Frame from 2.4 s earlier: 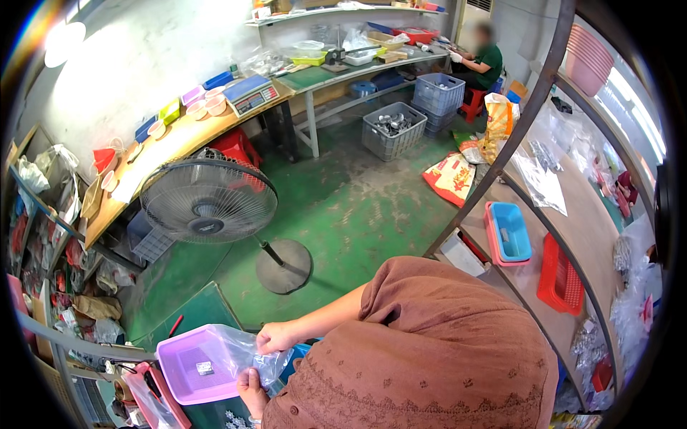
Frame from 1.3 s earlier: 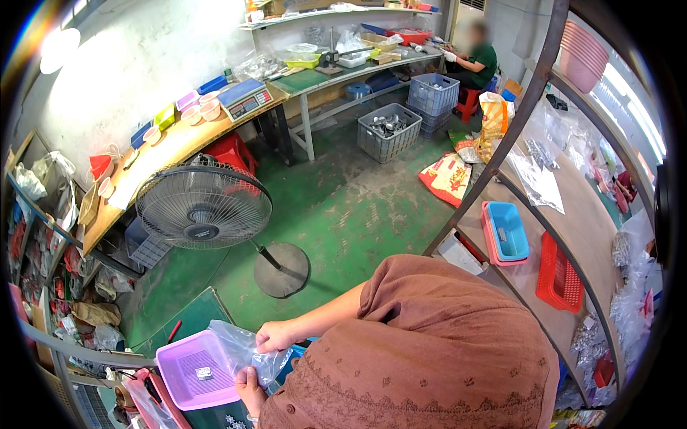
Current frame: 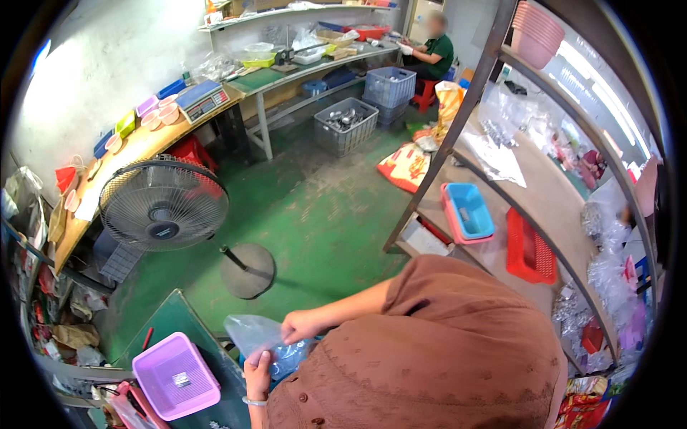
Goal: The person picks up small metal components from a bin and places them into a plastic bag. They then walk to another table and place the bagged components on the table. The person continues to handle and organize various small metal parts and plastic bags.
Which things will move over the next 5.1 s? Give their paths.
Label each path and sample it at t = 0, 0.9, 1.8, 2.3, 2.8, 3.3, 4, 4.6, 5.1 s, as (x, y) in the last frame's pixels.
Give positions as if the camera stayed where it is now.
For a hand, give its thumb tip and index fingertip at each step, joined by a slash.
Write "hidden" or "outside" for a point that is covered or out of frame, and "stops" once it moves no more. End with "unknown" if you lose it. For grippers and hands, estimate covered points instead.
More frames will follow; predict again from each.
empty clear plastic bag: (261, 340) (304, 130) (356, 82) (366, 66) (343, 72) (356, 68) (356, 64) (366, 53) (392, 42)
rectangular silver metal frame: hidden hidden hidden hidden hidden hidden hidden (376, 31) (392, 38)
left hand: (268, 352)/(272, 351) (303, 138)/(306, 138) (352, 82)/(352, 84) (361, 69)/(361, 71) (345, 76)/(344, 73) (361, 68)/(359, 69) (362, 64)/(362, 65) (364, 53)/(357, 48) (389, 37)/(388, 41)
right hand: (288, 346)/(287, 343) (370, 153)/(373, 155) (423, 142)/(422, 145) (415, 116)/(416, 120) (396, 88)/(396, 90) (383, 62)/(383, 64) (348, 40)/(346, 39) (382, 34)/(383, 29) (398, 40)/(400, 35)

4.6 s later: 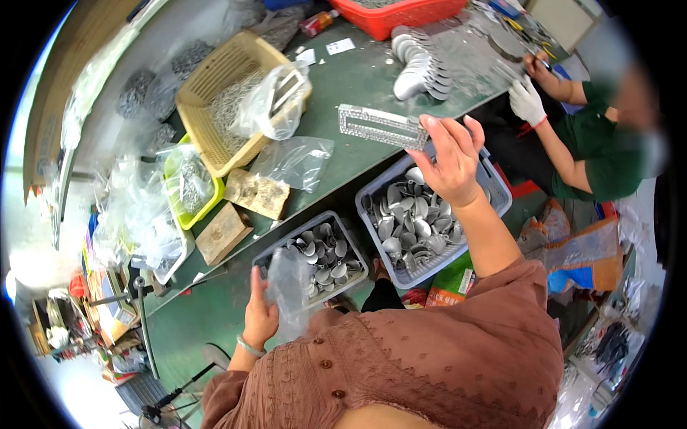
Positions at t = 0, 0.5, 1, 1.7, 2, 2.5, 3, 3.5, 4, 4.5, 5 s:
empty clear plastic bag: (288, 290) (430, 254) (462, 241) (450, 231) (441, 233) (420, 242) (379, 254) (353, 270) (335, 281) (328, 286) (323, 292)
rectangular silver metal frame: (382, 128) (459, 200) (484, 204) (476, 194) (469, 193) (443, 202) (382, 215) (350, 233) (331, 244) (321, 248) (314, 254)
left hand: (271, 305)/(257, 270) (433, 209)/(435, 192) (472, 208)/(475, 204) (463, 197)/(465, 194) (456, 198)/(456, 196) (431, 206)/(433, 204) (370, 221)/(374, 217) (338, 241)/(341, 236) (318, 253)/(323, 251) (309, 258)/(313, 255) (300, 263)/(305, 260)
right hand: (419, 147)/(431, 119) (482, 224)/(510, 205) (487, 242)/(499, 218) (483, 220)/(495, 200) (479, 221)/(490, 201) (458, 224)/(466, 204) (413, 206)/(418, 187) (420, 167)/(424, 146) (486, 127)/(505, 109) (464, 143)/(468, 134) (515, 130)/(523, 131)

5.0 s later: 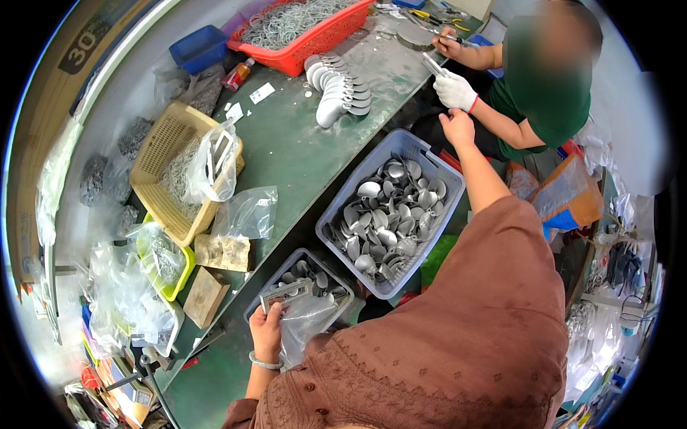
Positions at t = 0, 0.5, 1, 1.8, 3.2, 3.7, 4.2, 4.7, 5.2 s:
empty clear plastic bag: (306, 325) (316, 317) (315, 322) (297, 341) (306, 333) (336, 309) (349, 305) (352, 304) (355, 304)
rectangular silver metal frame: (287, 294) (299, 285) (299, 291) (275, 320) (284, 305) (327, 277) (343, 269) stops
rectangular silver metal frame: hidden hidden hidden hidden (287, 148) (404, 155) (445, 171) (454, 179) (451, 188)
left hand: (277, 305)/(282, 302) (290, 298)/(294, 294) (293, 301)/(297, 297) (270, 332)/(274, 328) (277, 318)/(281, 314) (317, 288)/(319, 283) (333, 278)/(335, 273) stops
right hand: (441, 116)/(450, 114) (451, 102)/(463, 92) (281, 136)/(277, 128) (233, 137)/(225, 136) (313, 145)/(322, 138) (425, 161)/(435, 152) (457, 187)/(462, 177) (465, 194)/(468, 183) (462, 201)/(473, 187)

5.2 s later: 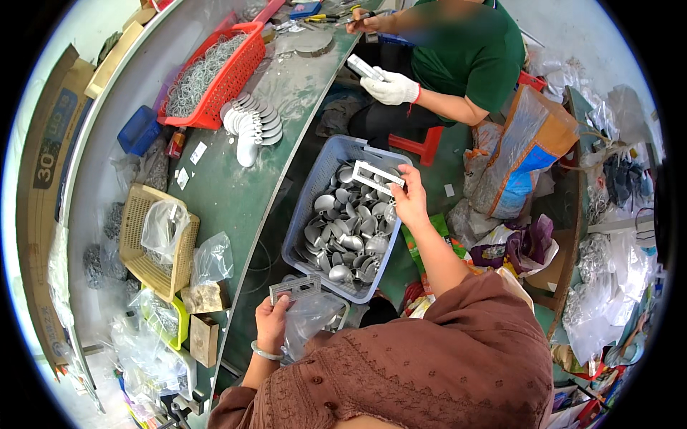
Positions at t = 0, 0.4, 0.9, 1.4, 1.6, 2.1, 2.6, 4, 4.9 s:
empty clear plastic bag: (311, 317) (311, 316) (306, 314) (301, 319) (301, 322) (296, 327) (295, 328) (290, 342) (284, 354)
rectangular silver metal frame: (295, 287) (296, 287) (291, 286) (284, 290) (283, 293) (280, 299) (279, 300) (269, 318) (262, 335)
rectangular silver metal frame: (378, 178) (375, 181) (364, 180) (351, 182) (349, 186) (341, 188) (339, 189) (286, 189) (258, 194)
left hand: (286, 299)/(290, 295) (287, 298)/(291, 294) (283, 296)/(287, 294) (276, 301)/(280, 298) (276, 305)/(280, 302) (273, 311)/(277, 307) (272, 312)/(276, 308) (264, 329)/(267, 325) (260, 346)/(263, 343)
right hand: (394, 187)/(400, 169) (390, 189)/(398, 170) (381, 188)/(386, 168) (366, 191)/(371, 170) (363, 194)/(368, 173) (355, 196)/(359, 175) (353, 197)/(356, 176) (296, 196)/(294, 176) (265, 203)/(267, 189)

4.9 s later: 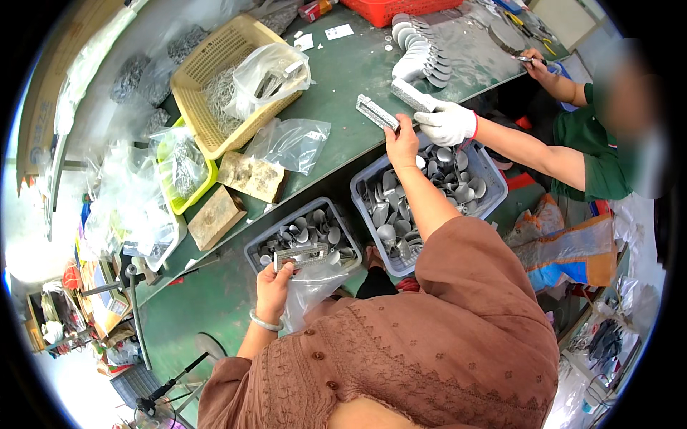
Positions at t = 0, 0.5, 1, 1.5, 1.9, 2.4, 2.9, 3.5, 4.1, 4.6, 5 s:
empty clear plastic bag: (312, 289) (308, 287) (305, 284) (297, 290) (298, 288) (312, 278) (310, 278) (306, 277) (318, 258) (329, 248) (332, 245)
rectangular silver metal frame: (301, 255) (299, 255) (297, 250) (284, 262) (285, 258) (303, 247) (302, 244) (300, 245) (311, 217) (325, 208) (374, 135)
rectangular silver metal frame: (377, 113) (399, 106) (400, 104) (403, 103) stops
rectangular silver metal frame: hidden hidden hidden (289, 79) (325, 55) (390, 75) (390, 86) (392, 112) (400, 107) stops
left hand: (290, 266)/(295, 263) (289, 264)/(292, 261) (287, 261)/(292, 258) (275, 273)/(279, 269) (276, 269)/(280, 264) (292, 257)/(296, 255) (291, 255)/(295, 252) (289, 255)/(293, 252) (297, 228)/(305, 221) (308, 219)/(315, 209) (313, 210)/(318, 201)
right hand: (387, 128)/(397, 117) (410, 122)/(418, 115) (406, 114)/(417, 99) (300, 67)/(295, 65) (354, 58)/(353, 47) (419, 92)/(423, 78) (416, 104)/(420, 92) (405, 129)/(411, 121) (409, 127)/(424, 114) (368, 209)/(358, 185) (394, 153)/(398, 148)

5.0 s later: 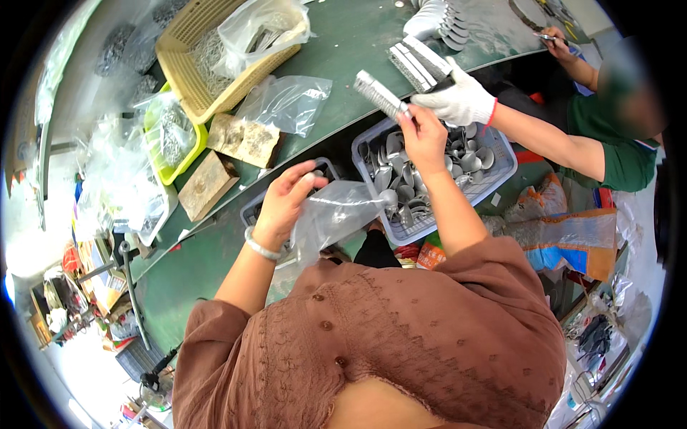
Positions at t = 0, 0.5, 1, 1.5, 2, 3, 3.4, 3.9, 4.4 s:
empty clear plastic bag: (332, 216) (313, 237) (315, 244) (293, 256) (280, 276) (296, 254) (300, 259) (299, 263) (285, 270)
rectangular silver metal frame: (381, 95) (404, 71) (407, 69) hidden hidden (409, 68) (409, 68) (409, 68) hidden
left hand: (311, 177)/(317, 167) (287, 206)/(295, 200) (291, 214)/(298, 208) (265, 234)/(269, 226) (250, 265)/(253, 255) (270, 230)/(275, 223) (275, 234)/(279, 227) (275, 235)/(279, 228) (257, 255)/(260, 246)
right hand: (403, 116)/(407, 110) (417, 88)/(427, 84) (417, 89)/(439, 83) (279, 34)/(269, 32) (261, 34)/(262, 34) (409, 94)/(416, 90) (415, 98)/(437, 89) (404, 89)/(429, 76) (272, 36)/(270, 36)

